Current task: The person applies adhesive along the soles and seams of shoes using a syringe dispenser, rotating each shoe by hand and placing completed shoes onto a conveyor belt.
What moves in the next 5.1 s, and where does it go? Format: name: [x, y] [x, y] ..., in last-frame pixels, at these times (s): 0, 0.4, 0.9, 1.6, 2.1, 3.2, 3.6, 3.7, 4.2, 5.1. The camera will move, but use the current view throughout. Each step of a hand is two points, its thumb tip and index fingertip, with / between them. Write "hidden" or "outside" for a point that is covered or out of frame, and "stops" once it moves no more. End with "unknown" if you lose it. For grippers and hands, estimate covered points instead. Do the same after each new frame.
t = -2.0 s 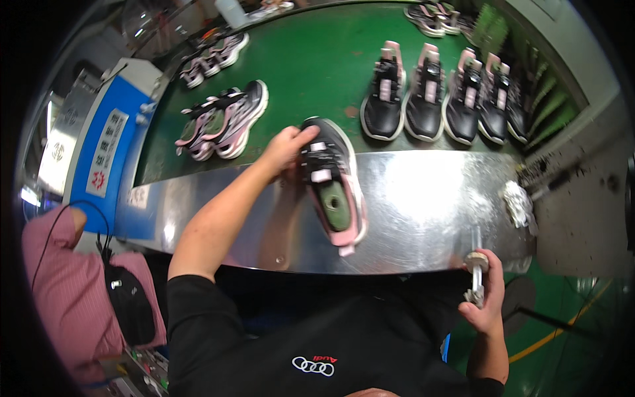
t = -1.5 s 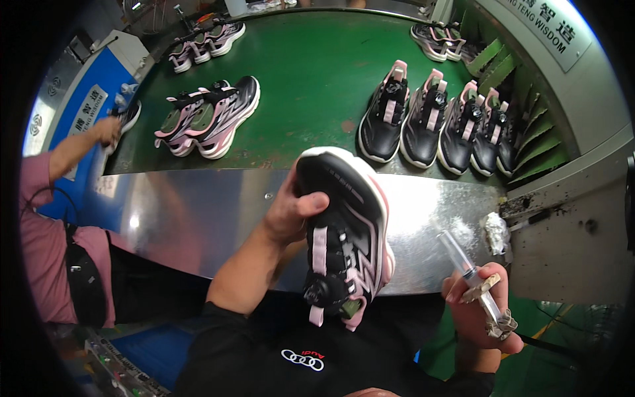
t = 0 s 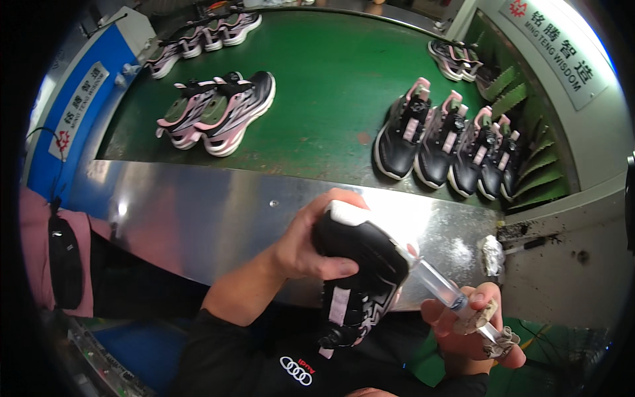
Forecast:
black and pink sneaker: [359, 270] [352, 257] [348, 249] [340, 238] [336, 242] [283, 241] [265, 249] [266, 254] [299, 276] [342, 284]
clear adhesive syringe: [457, 302] [448, 299] [433, 299] [418, 326] [415, 335] [404, 319] [394, 318] [392, 320] [393, 328] [426, 380]
left hand: [350, 271]/[363, 208] [333, 243]/[341, 180] [328, 217]/[349, 185] [300, 180]/[330, 173] [298, 171]/[327, 166] [241, 191]/[257, 186] [199, 234]/[217, 227] [201, 251]/[216, 240] [263, 321]/[260, 276] [346, 352]/[367, 328]
right hand: [522, 363]/[474, 301] [506, 362]/[459, 293] [487, 364]/[440, 297] [466, 381]/[423, 326] [457, 386]/[418, 335] [424, 377]/[405, 316] [401, 378]/[399, 317] [399, 379]/[398, 318] [398, 389]/[395, 326] outside/[425, 382]

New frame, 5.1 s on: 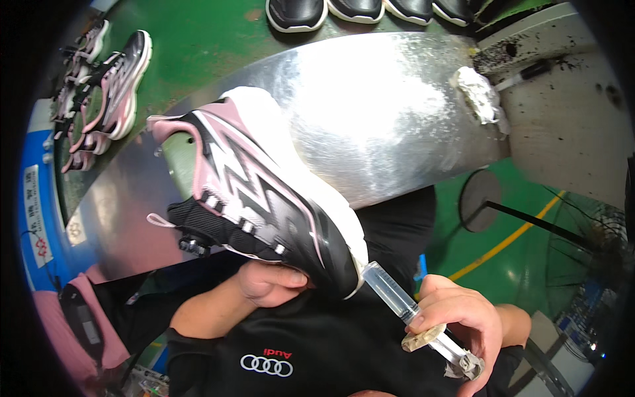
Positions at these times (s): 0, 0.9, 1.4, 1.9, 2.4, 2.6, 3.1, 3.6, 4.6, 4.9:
black and pink sneaker: [263, 194] [315, 170] [307, 149] [308, 143] [310, 137] [267, 173] [221, 53] outside stops
black and pink sneaker: [121, 86] [121, 86] [121, 86] [121, 86] [121, 86] [121, 86] [121, 86] [121, 86] [162, 99] [218, 119]
clear adhesive syringe: [414, 317] [441, 298] [423, 282] [418, 279] [460, 257] [440, 190] [398, 132] [400, 134] [397, 136] [393, 131]
left hand: [299, 284]/[325, 240] [366, 211]/[384, 187] [368, 196]/[388, 173] [370, 194]/[393, 169] [372, 200]/[395, 182] [287, 263]/[315, 217] [204, 111]/[215, 94] [257, 28]/[258, 38] [131, 114]/[145, 132] [233, 200]/[249, 209]
right hand: outside/[408, 326] [416, 389]/[434, 323] [387, 350]/[409, 302] [385, 336]/[401, 296] [403, 314]/[452, 271] [400, 256]/[439, 192] [366, 187]/[400, 125] [368, 183]/[399, 124] [366, 183]/[398, 127] [362, 182]/[395, 120]

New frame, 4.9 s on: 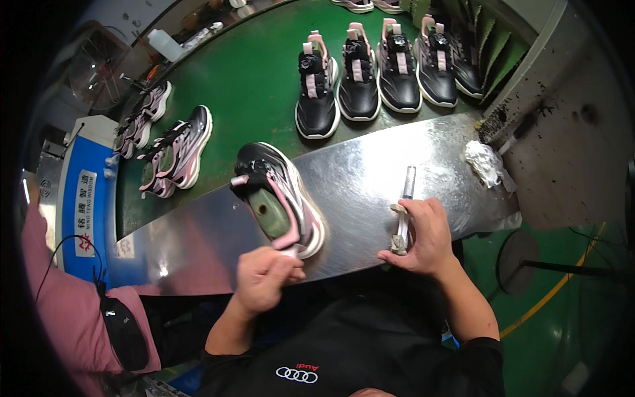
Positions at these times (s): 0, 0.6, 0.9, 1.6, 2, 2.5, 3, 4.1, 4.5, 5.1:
black and pink sneaker: [278, 200] [288, 196] [293, 195] [279, 238] [268, 249] [263, 248] [262, 237] [272, 218] [281, 219] [291, 223]
clear adhesive syringe: [405, 210] [446, 227] [445, 242] [375, 246] [343, 252] [342, 257] [359, 255] [372, 260] [378, 273] [389, 293]
left hand: [285, 256]/[295, 265] [238, 156]/[242, 163] [261, 147]/[266, 146] [268, 231]/[265, 176] [280, 255]/[268, 191] [274, 254]/[263, 187] [258, 237]/[257, 177] [225, 190]/[260, 160] [223, 183]/[256, 164] [229, 168]/[256, 156]
right hand: [382, 251]/[405, 202] [432, 265]/[450, 208] [433, 286]/[449, 221] [508, 334]/[378, 232] [492, 341]/[330, 244] [483, 354]/[330, 246] [470, 351]/[357, 251] [448, 334]/[372, 258] [447, 347]/[377, 273] [448, 356]/[388, 294]

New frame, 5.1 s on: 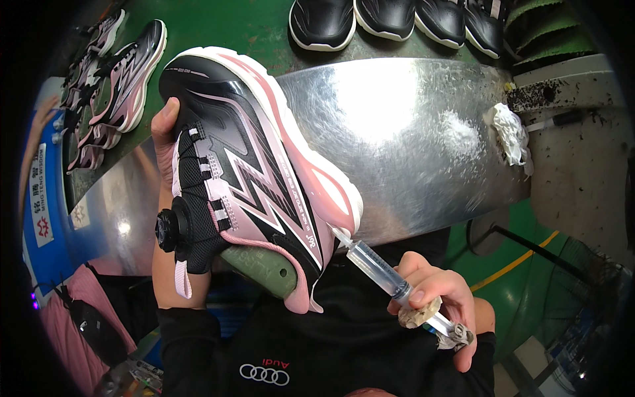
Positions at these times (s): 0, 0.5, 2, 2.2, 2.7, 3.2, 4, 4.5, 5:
black and pink sneaker: [256, 177] [254, 178] [236, 223] [246, 226] [259, 225] [291, 228] [331, 225] [337, 208] [331, 203]
clear adhesive syringe: [402, 292] [399, 294] [361, 289] [362, 293] [376, 337] [427, 369] [453, 358] [432, 338] [420, 330]
left hand: [162, 100]/[206, 77] [163, 99]/[203, 75] [183, 288]/[185, 248] [212, 309]/[214, 257] [259, 323]/[268, 262] [321, 316]/[350, 279] [380, 278]/[400, 249] [391, 264]/[411, 242] [388, 263]/[417, 238]
right hand: [465, 372]/[405, 299] [447, 374]/[402, 304] [377, 363]/[363, 294] [379, 372]/[362, 300] outside/[368, 344] outside/[425, 382] outside/[445, 382] [397, 385]/[413, 356] [386, 365]/[400, 349]

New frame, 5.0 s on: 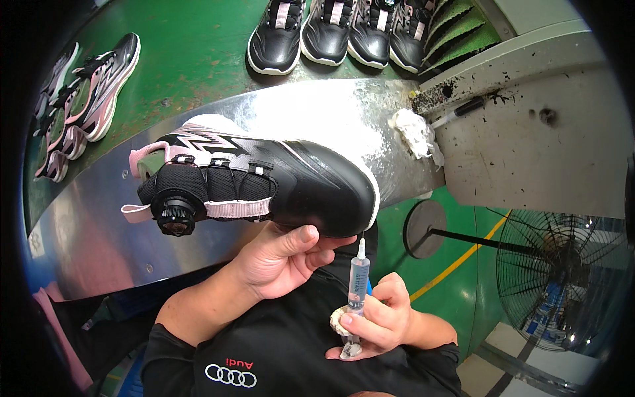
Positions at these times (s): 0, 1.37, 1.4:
black and pink sneaker: [258, 184] [192, 190] [188, 171]
clear adhesive syringe: [355, 301] [338, 174] [339, 173]
left hand: [307, 229]/[329, 208] [170, 266]/[182, 217] [166, 246]/[178, 201]
right hand: [334, 344]/[339, 317] [312, 216]/[339, 161] [311, 214]/[337, 160]

